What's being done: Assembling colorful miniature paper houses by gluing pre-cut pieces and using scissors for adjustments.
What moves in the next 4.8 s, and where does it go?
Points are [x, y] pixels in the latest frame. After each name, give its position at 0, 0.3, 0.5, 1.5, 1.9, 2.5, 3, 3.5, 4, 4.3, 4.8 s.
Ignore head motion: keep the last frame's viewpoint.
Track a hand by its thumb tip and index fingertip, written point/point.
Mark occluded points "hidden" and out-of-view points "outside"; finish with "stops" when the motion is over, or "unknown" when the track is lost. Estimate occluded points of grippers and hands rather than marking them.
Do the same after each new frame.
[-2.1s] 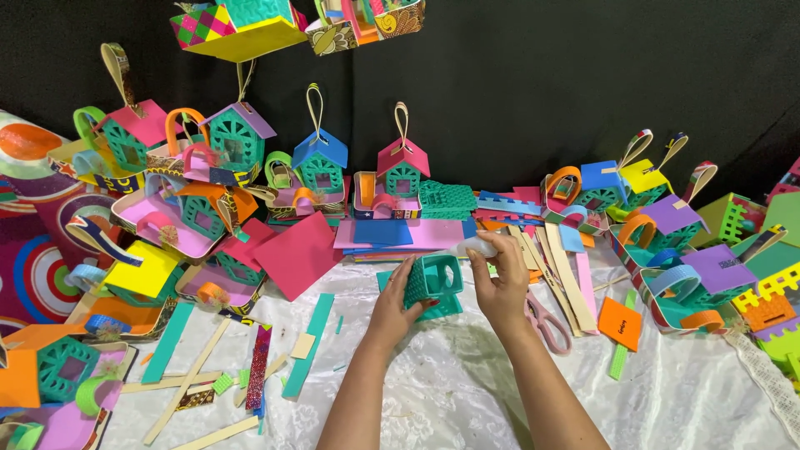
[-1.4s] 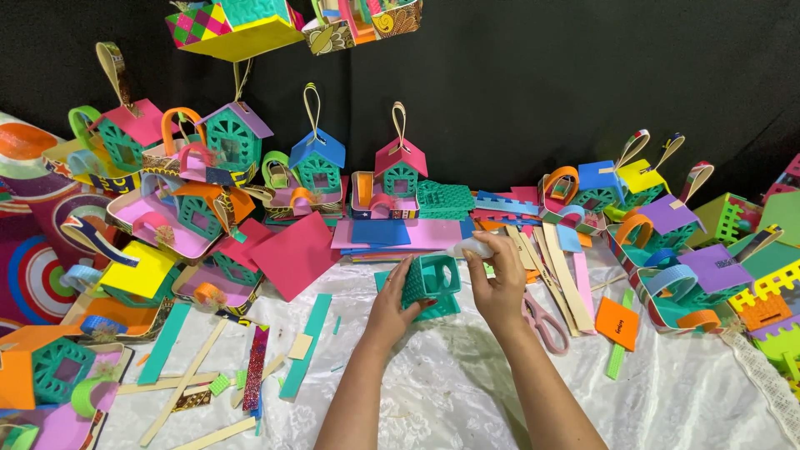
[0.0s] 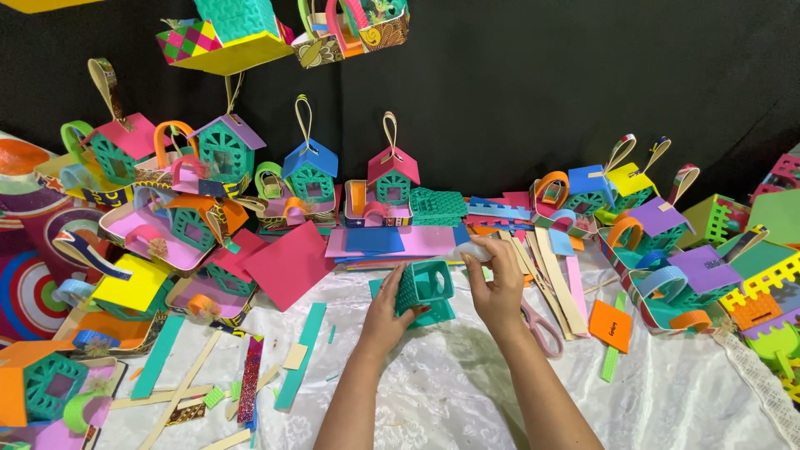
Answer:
small white glue bottle: [471, 252] [474, 252] [474, 252] [482, 250] [487, 247] [489, 246] [495, 242] [468, 252] stops
right hand: [470, 254]/[475, 240] [472, 252]/[477, 239] [472, 253]/[477, 239] [480, 251]/[486, 235] [486, 249]/[494, 234] [487, 247]/[494, 231] [502, 245]/[508, 228] [469, 253]/[476, 236] [466, 254]/[472, 237] [466, 254]/[473, 237] [475, 248]/[481, 231]

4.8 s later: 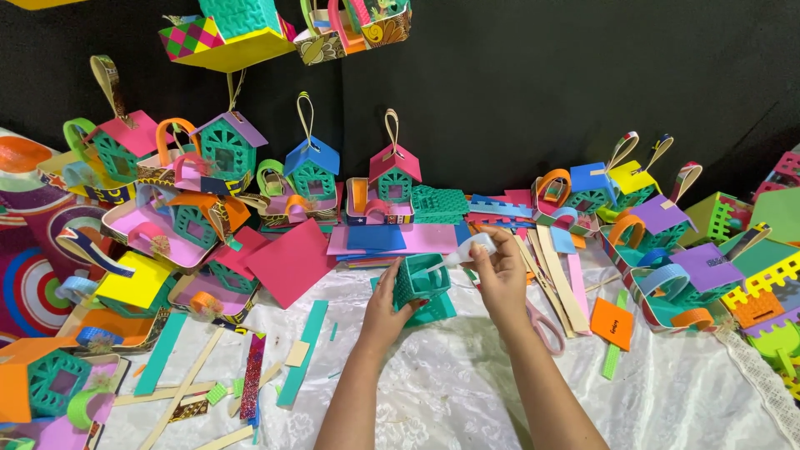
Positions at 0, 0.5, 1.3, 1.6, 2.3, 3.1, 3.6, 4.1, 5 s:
small white glue bottle: [472, 249] [489, 253] [468, 255] [466, 256] [468, 261] [473, 255] [481, 251] [485, 252] [490, 253]
right hand: [477, 246]/[482, 229] [497, 252]/[499, 253] [471, 252]/[477, 234] [466, 256]/[472, 235] [469, 258]/[472, 238] [468, 253]/[472, 224] [476, 252]/[480, 221] [476, 254]/[479, 221] [484, 252]/[487, 224]

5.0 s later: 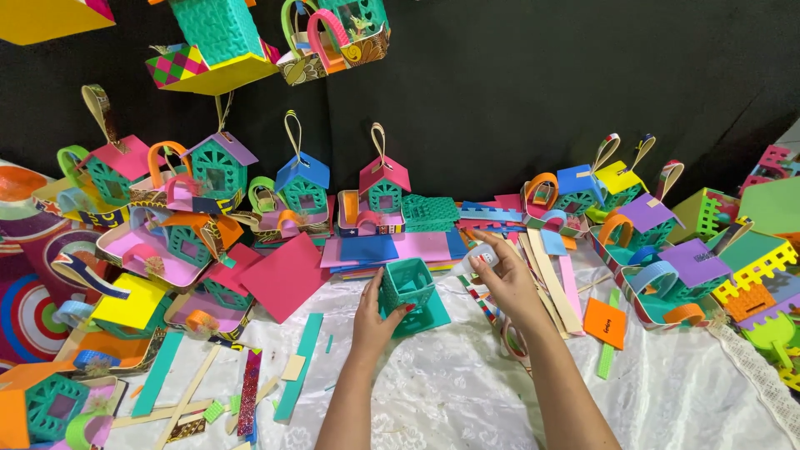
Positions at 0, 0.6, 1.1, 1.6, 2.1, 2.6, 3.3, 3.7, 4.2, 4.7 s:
small white glue bottle: [479, 259] [496, 256] [496, 255] [496, 255] [487, 256] [473, 257] [470, 260] stops
left hand: [408, 307]/[381, 269] [408, 307]/[381, 270] [409, 307]/[380, 269] [410, 307]/[381, 269] [411, 308]/[380, 268] [409, 310]/[380, 268] [405, 305]/[376, 268] [407, 304]/[377, 269] [405, 302]/[371, 268] [401, 298]/[361, 268]
right hand: [472, 258]/[474, 230] [491, 257]/[494, 229] [489, 257]/[494, 228] [490, 252]/[494, 228] [485, 260]/[494, 257] [465, 264]/[471, 254] [467, 269]/[469, 258] [461, 269]/[475, 250] [437, 285]/[436, 280] [417, 291]/[420, 293]

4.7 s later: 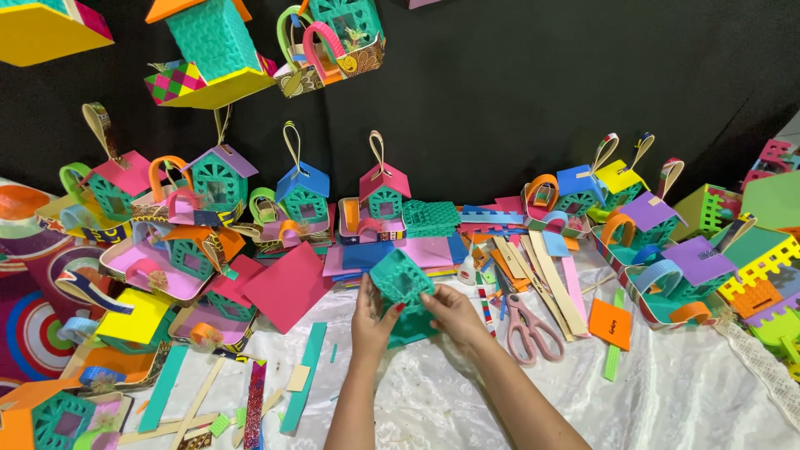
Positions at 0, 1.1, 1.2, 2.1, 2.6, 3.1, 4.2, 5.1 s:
teal miniature house body: [401, 281] [454, 282] [453, 282] [417, 302] [424, 304] [425, 293] [438, 292] [438, 296]
teal foam base sheet: [414, 323] [427, 323] [430, 331] [435, 340] stops
left hand: [405, 305]/[364, 275] [430, 345]/[397, 291] [428, 346]/[402, 295] [435, 325]/[391, 274] [418, 319]/[389, 271] [407, 308]/[396, 280] [406, 307]/[393, 280] [432, 320]/[407, 278]
right hand: [421, 297]/[423, 299] [456, 277]/[455, 267] [456, 278]/[455, 267] [416, 295]/[420, 279] [436, 318]/[431, 272] [436, 306]/[435, 261] [450, 303]/[454, 256] [452, 313]/[449, 271]

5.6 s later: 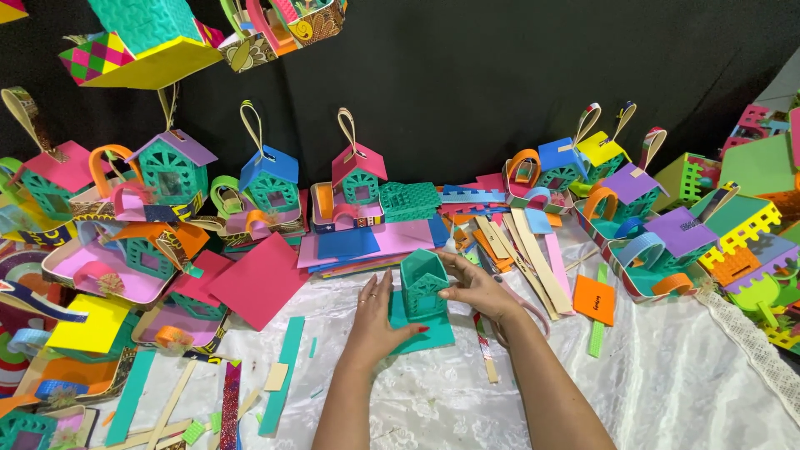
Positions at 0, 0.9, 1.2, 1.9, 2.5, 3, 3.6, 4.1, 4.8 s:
teal miniature house body: [424, 284] [406, 281] [411, 273] [406, 271] stops
teal foam base sheet: [420, 323] [384, 298] [385, 294] [369, 267] stops
left hand: [424, 330]/[388, 271] [362, 293]/[340, 267] [360, 288]/[347, 271] [344, 263]/[334, 247] [347, 270]/[339, 254] stops

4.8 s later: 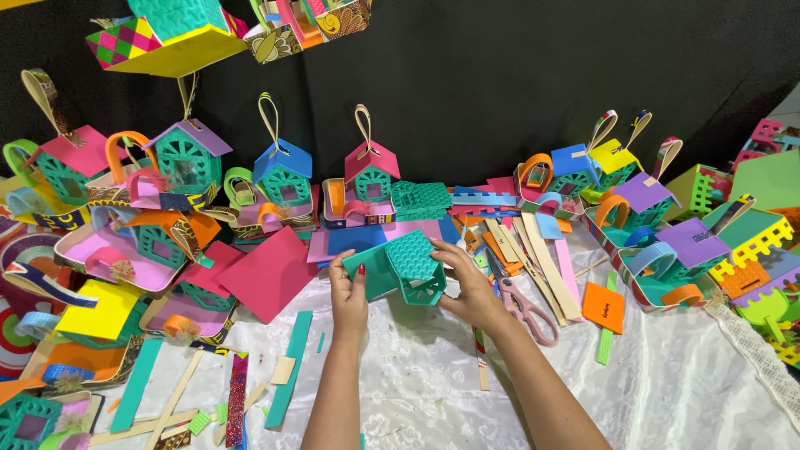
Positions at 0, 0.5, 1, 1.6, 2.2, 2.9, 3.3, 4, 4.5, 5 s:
teal miniature house body: [415, 266] [416, 266] [416, 278] [423, 281] [415, 270] [404, 264] [399, 271] [402, 266] [403, 268] [408, 270]
teal foam base sheet: [381, 269] [381, 270] [388, 287] [401, 307] [407, 311] [406, 310] [405, 297] [391, 267] stops
left hand: [361, 269]/[352, 253] [361, 269]/[351, 254] [361, 277]/[346, 248] [383, 298]/[376, 271] [405, 298]/[387, 252] [395, 292]/[375, 256] [392, 291]/[369, 246] [393, 289]/[375, 246] [391, 287]/[379, 249] [400, 287]/[386, 253]
right hand: [428, 293]/[431, 256] [428, 293]/[432, 256] [436, 299]/[429, 249] [441, 296]/[439, 246] [435, 284]/[430, 239] [446, 297]/[442, 292] [437, 292]/[435, 280] [434, 277]/[435, 266] stops

